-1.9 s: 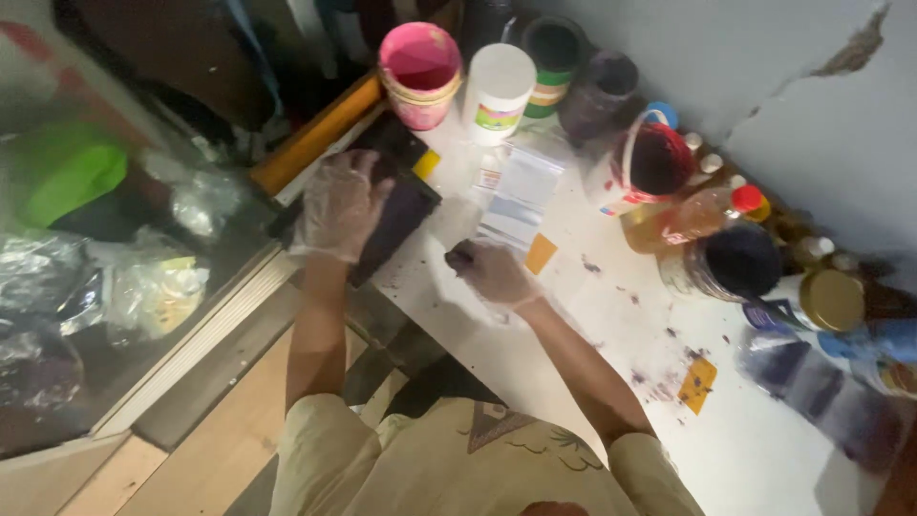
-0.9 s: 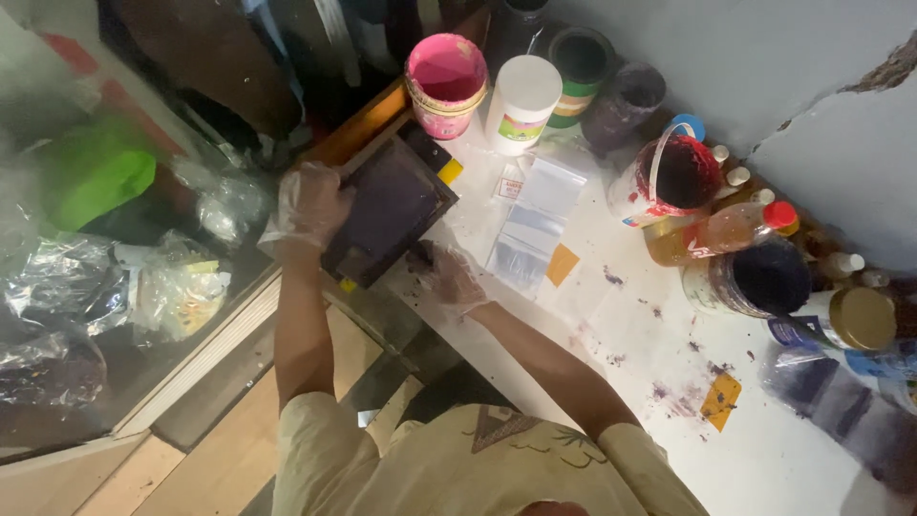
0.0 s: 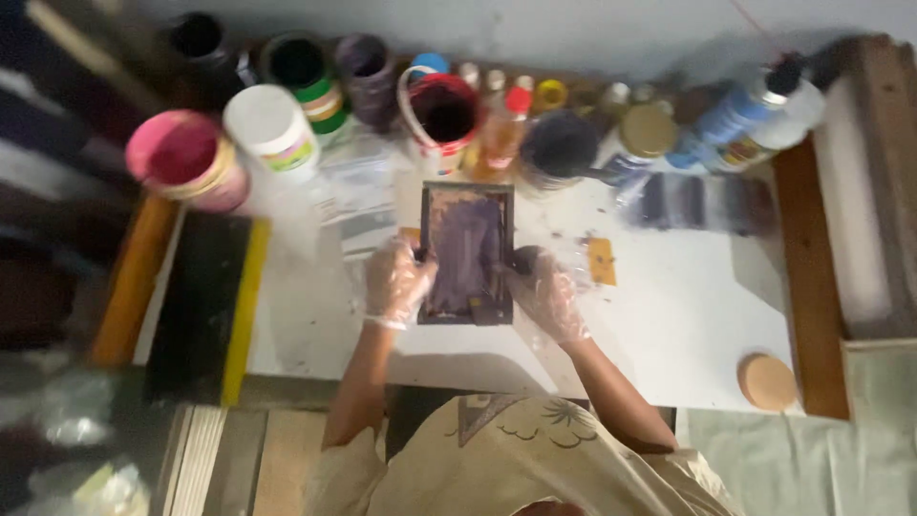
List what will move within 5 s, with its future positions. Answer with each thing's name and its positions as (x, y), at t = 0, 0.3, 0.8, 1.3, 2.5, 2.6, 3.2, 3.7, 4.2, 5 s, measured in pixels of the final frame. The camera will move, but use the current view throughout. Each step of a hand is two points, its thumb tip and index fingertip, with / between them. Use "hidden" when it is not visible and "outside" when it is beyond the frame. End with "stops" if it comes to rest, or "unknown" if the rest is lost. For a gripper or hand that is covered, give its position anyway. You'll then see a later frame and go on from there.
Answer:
small ink-stained screen printing frame: (466, 252) (523, 276) (552, 262) (553, 258) (562, 256) stops
ink-covered spatula with green handle: (590, 173) (590, 173) (590, 173) (590, 173) (593, 172) (597, 169) (613, 186) (645, 260) (617, 274) (607, 191)
left hand: (430, 256)/(416, 254) (485, 276)/(474, 271) (514, 262)/(502, 265) (518, 258)/(504, 257) (550, 343)/(559, 298) (546, 341)/(553, 298) (540, 328)/(545, 289) (537, 324)/(540, 299) stops
right hand: (494, 266)/(515, 259) (546, 285)/(559, 282) (584, 267)/(588, 266) (584, 262)/(594, 258) (580, 159)/(603, 146) (587, 149)/(596, 151) (636, 213)/(648, 191) (672, 267)/(679, 255) (642, 284)/(645, 279) (652, 186)/(639, 186)

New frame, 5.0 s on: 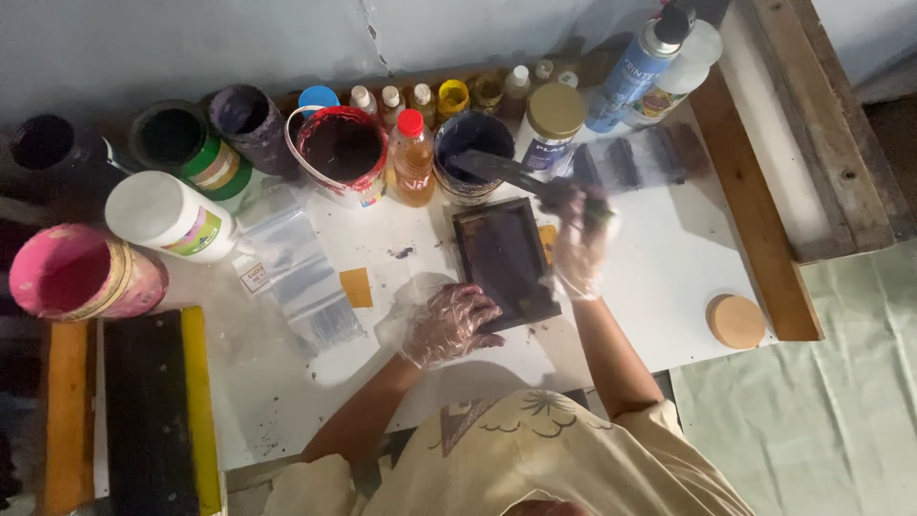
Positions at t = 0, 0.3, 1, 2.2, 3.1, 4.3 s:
ink-covered spatula with green handle: (533, 183) (508, 174) stops
small dark squeegee blade: hidden hidden (533, 300) (511, 223) (522, 288) (515, 264)
left hand: (505, 344)/(498, 313) (506, 340)/(496, 291) (516, 351)/(476, 264) stops
right hand: (566, 183)/(554, 185) (496, 187)/(518, 162) (530, 315)/(536, 293) (501, 225)/(507, 220) (534, 294)/(526, 278) (524, 266)/(527, 258)

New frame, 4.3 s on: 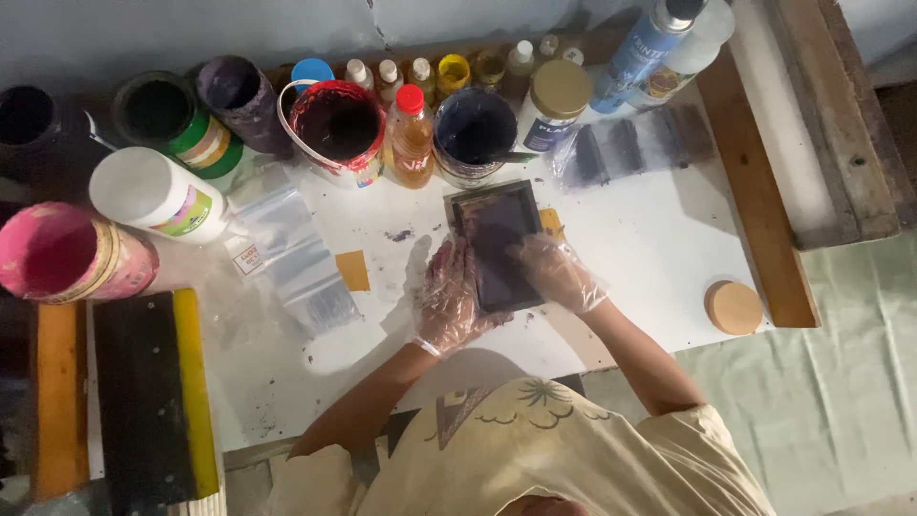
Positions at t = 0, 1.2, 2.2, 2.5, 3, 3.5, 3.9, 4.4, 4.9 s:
small dark squeegee blade: (513, 252) (511, 207) (517, 268) (516, 232) (506, 235) (516, 265) (503, 220) (515, 271) (515, 222)
right hand: (522, 254)/(526, 247) (519, 215)/(522, 204) (520, 281)/(519, 276) (510, 242)/(512, 233) (503, 241)/(510, 237) (507, 273)/(517, 266) (503, 228)/(508, 226) (527, 280)/(524, 275) (510, 233)/(510, 220)

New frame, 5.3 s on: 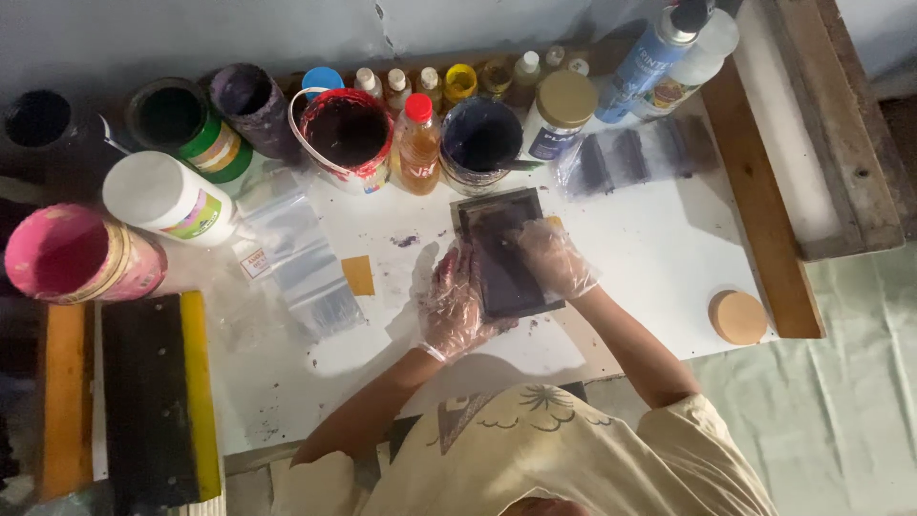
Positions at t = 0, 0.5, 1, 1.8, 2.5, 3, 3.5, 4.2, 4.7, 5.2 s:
small dark squeegee blade: (510, 241) (525, 278) (528, 264) (518, 274) (515, 222) (530, 286) (534, 310) hidden hidden hidden
left hand: (517, 325)/(476, 254) (512, 321)/(478, 254) (518, 328)/(478, 254) (515, 322)/(477, 252) (517, 328)/(477, 252) (517, 326)/(476, 254) (516, 326)/(475, 256) (475, 280)/(459, 252) (459, 277)/(456, 263) (419, 269)/(428, 247)
right hand: (521, 245)/(518, 238) (542, 283)/(539, 273) (529, 275)/(532, 266) (525, 278)/(530, 281) (516, 218)/(528, 224) (539, 291)/(540, 280) (527, 328)/(550, 314) (548, 267)/(552, 259) (549, 244)/(550, 256) (550, 252)/(552, 254)

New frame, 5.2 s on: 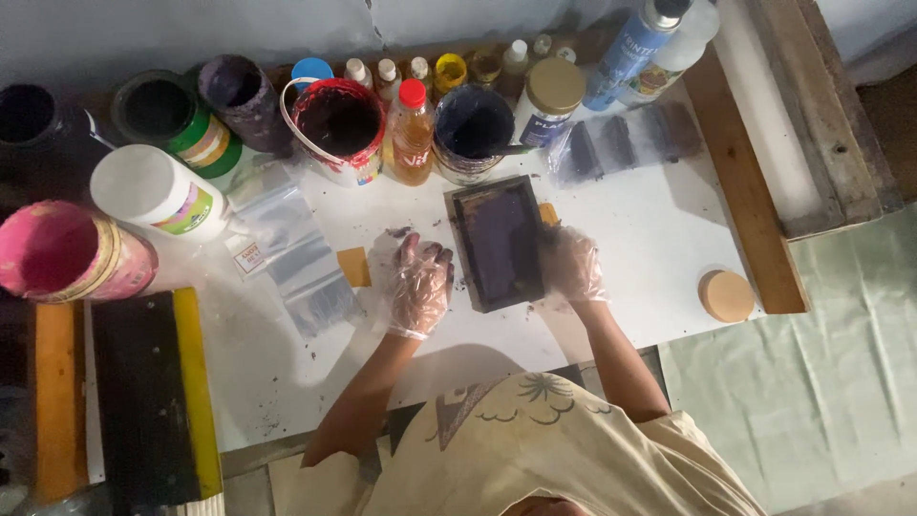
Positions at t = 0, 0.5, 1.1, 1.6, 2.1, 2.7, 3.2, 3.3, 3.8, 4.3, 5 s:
small ink-stained screen printing frame: (502, 244) (507, 244) (534, 233) (581, 230) (468, 252) (457, 254) (458, 251) (458, 251) (462, 249) (454, 250) (453, 250)
small dark squeegee blade: hidden hidden hidden hidden (499, 301) (486, 302) (486, 298) (486, 298) (489, 295) (482, 294) (467, 223)
left hand: (417, 258)/(424, 237) (455, 272)/(452, 250) (442, 278)/(451, 253) (448, 268)/(449, 251) (445, 263)/(417, 281) (440, 260)/(412, 275) (441, 258)/(412, 276) (444, 259)/(413, 277) (445, 256)/(404, 256) (460, 318)/(418, 233) (458, 323)/(415, 239)
right hand: (545, 238)/(546, 241) (543, 245)/(549, 239) (570, 241)/(575, 236) (605, 236)/(618, 240) (503, 254)/(514, 254) (492, 258)/(500, 260) (489, 247)/(500, 250) (489, 247)/(503, 251) (508, 257)/(508, 244) (476, 312)/(476, 291) (464, 228)/(466, 221)

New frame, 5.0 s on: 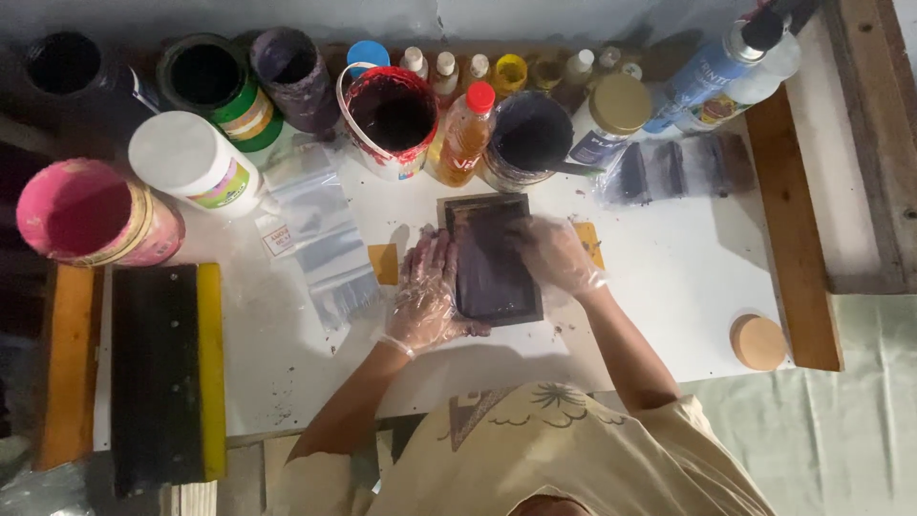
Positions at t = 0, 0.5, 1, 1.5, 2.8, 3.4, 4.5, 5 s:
small dark squeegee blade: (509, 234) (509, 252) (518, 306) (509, 288) (505, 227) (505, 283) (498, 276) (515, 265)
right hand: (504, 239)/(507, 231) (513, 260)/(518, 258) (517, 319)/(516, 305) (501, 290)/(500, 282) (501, 234)/(506, 225) (517, 294)/(505, 280) (497, 286)/(494, 277) (517, 277)/(511, 264)

